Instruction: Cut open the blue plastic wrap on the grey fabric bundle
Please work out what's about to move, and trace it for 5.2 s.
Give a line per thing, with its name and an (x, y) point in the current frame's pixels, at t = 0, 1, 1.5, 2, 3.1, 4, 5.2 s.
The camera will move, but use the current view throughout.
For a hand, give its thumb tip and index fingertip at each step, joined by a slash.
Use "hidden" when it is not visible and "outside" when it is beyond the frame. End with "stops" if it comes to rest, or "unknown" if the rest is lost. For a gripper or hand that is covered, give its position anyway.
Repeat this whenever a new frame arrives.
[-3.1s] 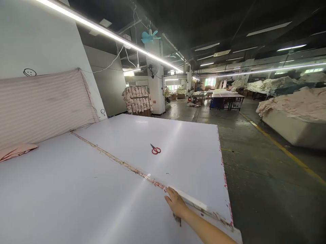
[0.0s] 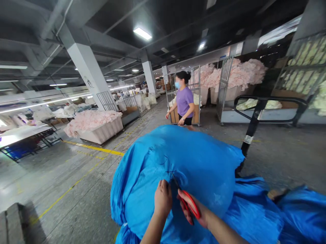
red-handled scissors: (185, 199) (172, 185) (174, 180) (179, 180) (174, 167) (168, 157) (167, 152)
blue plastic bundle wrap: (173, 183) (165, 176) (168, 176) (172, 175) (175, 170) (178, 167) (179, 161)
left hand: (167, 185)/(170, 188) (171, 185)/(172, 187) (165, 178)/(167, 176) (163, 177)/(167, 180) (159, 181)/(162, 185) (160, 166)/(154, 156) (151, 160)/(155, 156)
right hand: (179, 188)/(178, 198) (176, 177)/(176, 186) (174, 178)/(177, 185) (177, 178)/(177, 188) (170, 164)/(170, 172) (166, 155)/(166, 162) (165, 151)/(165, 160)

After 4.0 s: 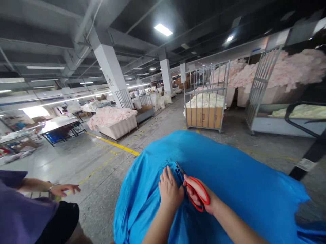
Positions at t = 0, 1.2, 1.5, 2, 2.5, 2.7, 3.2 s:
red-handled scissors: (192, 188) (189, 180) (187, 179) (190, 178) (180, 171) (183, 171) (176, 170)
blue plastic bundle wrap: (199, 190) (201, 182) (198, 179) (196, 176) (189, 174) (187, 172) (181, 173)
left hand: (175, 186)/(169, 171) (165, 177)/(170, 171) stops
right hand: (184, 175)/(185, 184) (183, 168)/(183, 181) (182, 164)/(182, 180) (182, 163)/(183, 179) (177, 158)/(176, 172) (176, 158)/(176, 172) (170, 156)/(170, 169)

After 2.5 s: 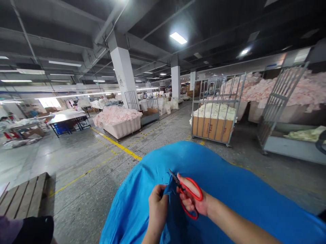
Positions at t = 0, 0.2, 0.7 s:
blue plastic bundle wrap: (198, 199) (195, 197) (188, 197)
right hand: (183, 175)/(181, 193) (182, 175)/(181, 193) (175, 170)/(174, 187)

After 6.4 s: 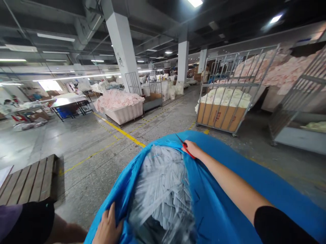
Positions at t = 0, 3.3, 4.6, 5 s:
red-handled scissors: (187, 149) (212, 235) hidden (219, 220)
blue plastic bundle wrap: (211, 197) hidden (242, 221) (246, 219)
right hand: (182, 148)/(183, 147) (231, 222)/(204, 220) unknown

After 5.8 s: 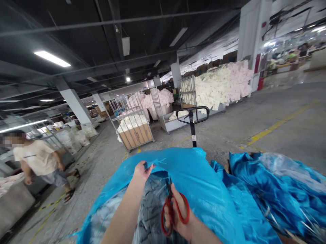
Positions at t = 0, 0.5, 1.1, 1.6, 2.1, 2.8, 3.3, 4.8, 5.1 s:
red-handled scissors: (173, 205) (174, 185) (172, 176) (173, 172) (173, 166) (173, 170) (172, 167) (170, 163) (168, 161)
blue plastic bundle wrap: (183, 184) (187, 183) (189, 180) (189, 178) (188, 172) (187, 166) (184, 162) (180, 160) (180, 159)
left hand: (146, 161)/(148, 160) (145, 163)/(143, 163) (139, 156)/(141, 154) (136, 155)/(138, 154) unknown
right hand: (174, 185)/(168, 202) (173, 169)/(171, 182) (172, 161)/(170, 173) (172, 159)/(170, 170) (171, 154)/(170, 163) (169, 156)/(169, 166) (168, 156)/(168, 164) (165, 154)/(166, 160) (165, 152)/(166, 159)

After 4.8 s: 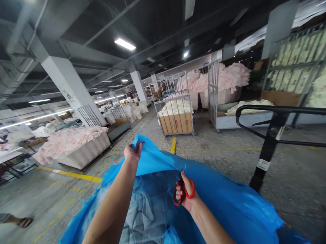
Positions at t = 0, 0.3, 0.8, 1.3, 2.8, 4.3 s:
red-handled scissors: (183, 189) (181, 184) (178, 182) (180, 177) (179, 200) outside
blue plastic bundle wrap: (201, 195) (203, 194) (201, 190) (200, 188) (148, 222) outside
left hand: (133, 144)/(134, 141) (133, 144)/(135, 140) (133, 143)/(135, 139) (131, 140)/(133, 137) outside outside
right hand: (183, 171)/(179, 182) (183, 168)/(179, 180) (180, 166)/(176, 177) (180, 162)/(176, 172) (168, 189)/(167, 193) outside

